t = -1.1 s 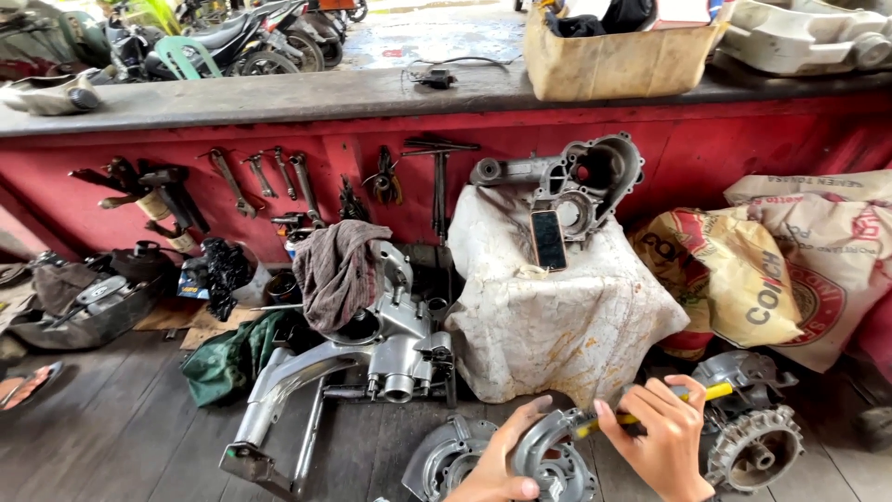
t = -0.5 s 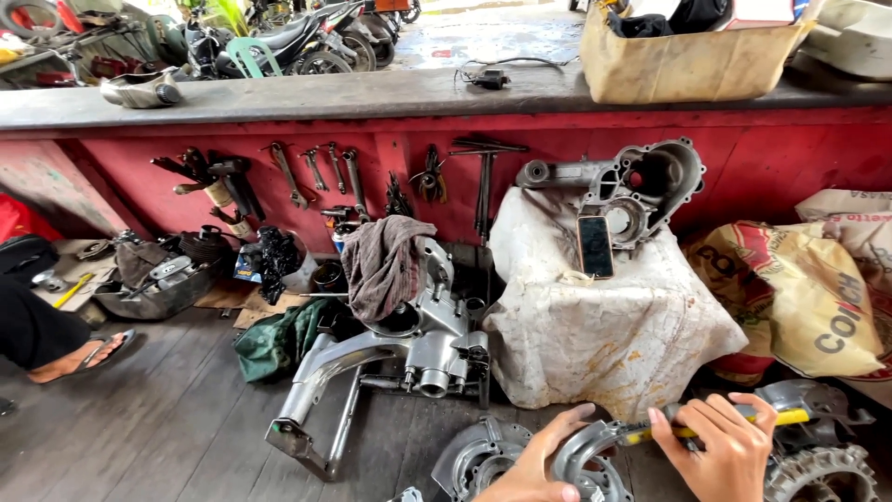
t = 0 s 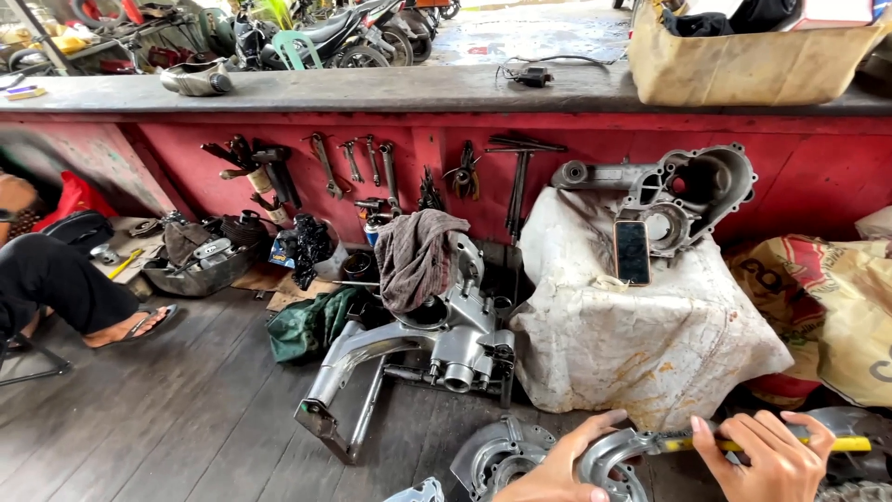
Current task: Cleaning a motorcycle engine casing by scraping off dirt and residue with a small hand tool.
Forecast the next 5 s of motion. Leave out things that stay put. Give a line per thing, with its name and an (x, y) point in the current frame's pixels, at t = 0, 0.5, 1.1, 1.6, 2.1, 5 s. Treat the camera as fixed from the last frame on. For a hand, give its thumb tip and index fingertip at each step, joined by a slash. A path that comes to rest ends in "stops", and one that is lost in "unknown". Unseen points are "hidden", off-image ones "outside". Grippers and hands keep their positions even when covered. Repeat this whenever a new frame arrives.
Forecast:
curved silver metal casing piece: (602, 453) (605, 452) (597, 442) (595, 438) (599, 464) (602, 483)
yellow utility knife: (760, 443) (751, 438) (729, 441) (766, 419) (712, 430) (741, 438)
left hand: (606, 492)/(626, 415) (608, 476)/(625, 407) (605, 487)/(606, 393) (596, 475)/(606, 382) (567, 425)/(624, 429) (539, 441)/(646, 439)
right hand: (700, 408)/(723, 450) (695, 403)/(717, 442) (660, 414)/(677, 446) (712, 385)/(728, 430) (662, 404)/(683, 441) (692, 407)/(706, 451)

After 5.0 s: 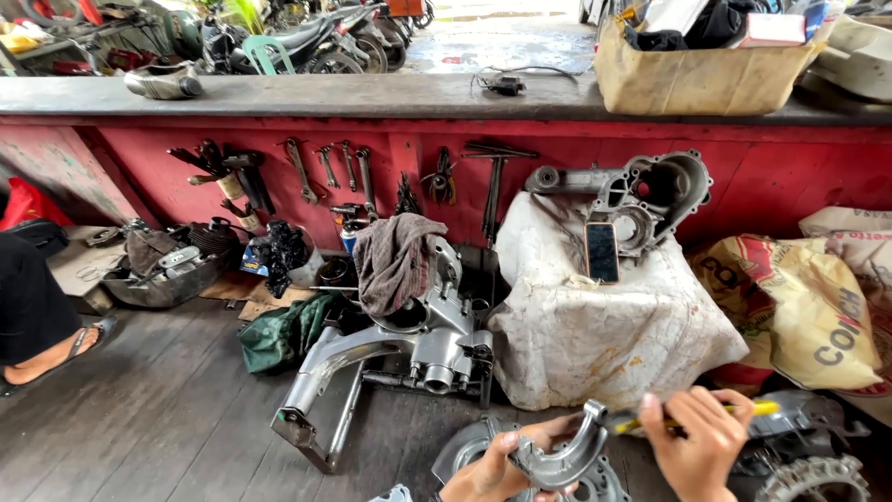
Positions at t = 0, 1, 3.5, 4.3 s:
curved silver metal casing piece: (569, 464) (571, 455) (575, 457) (572, 446)
yellow utility knife: (694, 417) (675, 405) stops
left hand: (510, 428)/(609, 423) (523, 421)/(603, 423) (537, 452)/(572, 415) (589, 494)/(580, 398)
right hand: (651, 391)/(664, 431) (638, 383)/(646, 418) (631, 391)/(641, 422) (622, 386)/(635, 412)

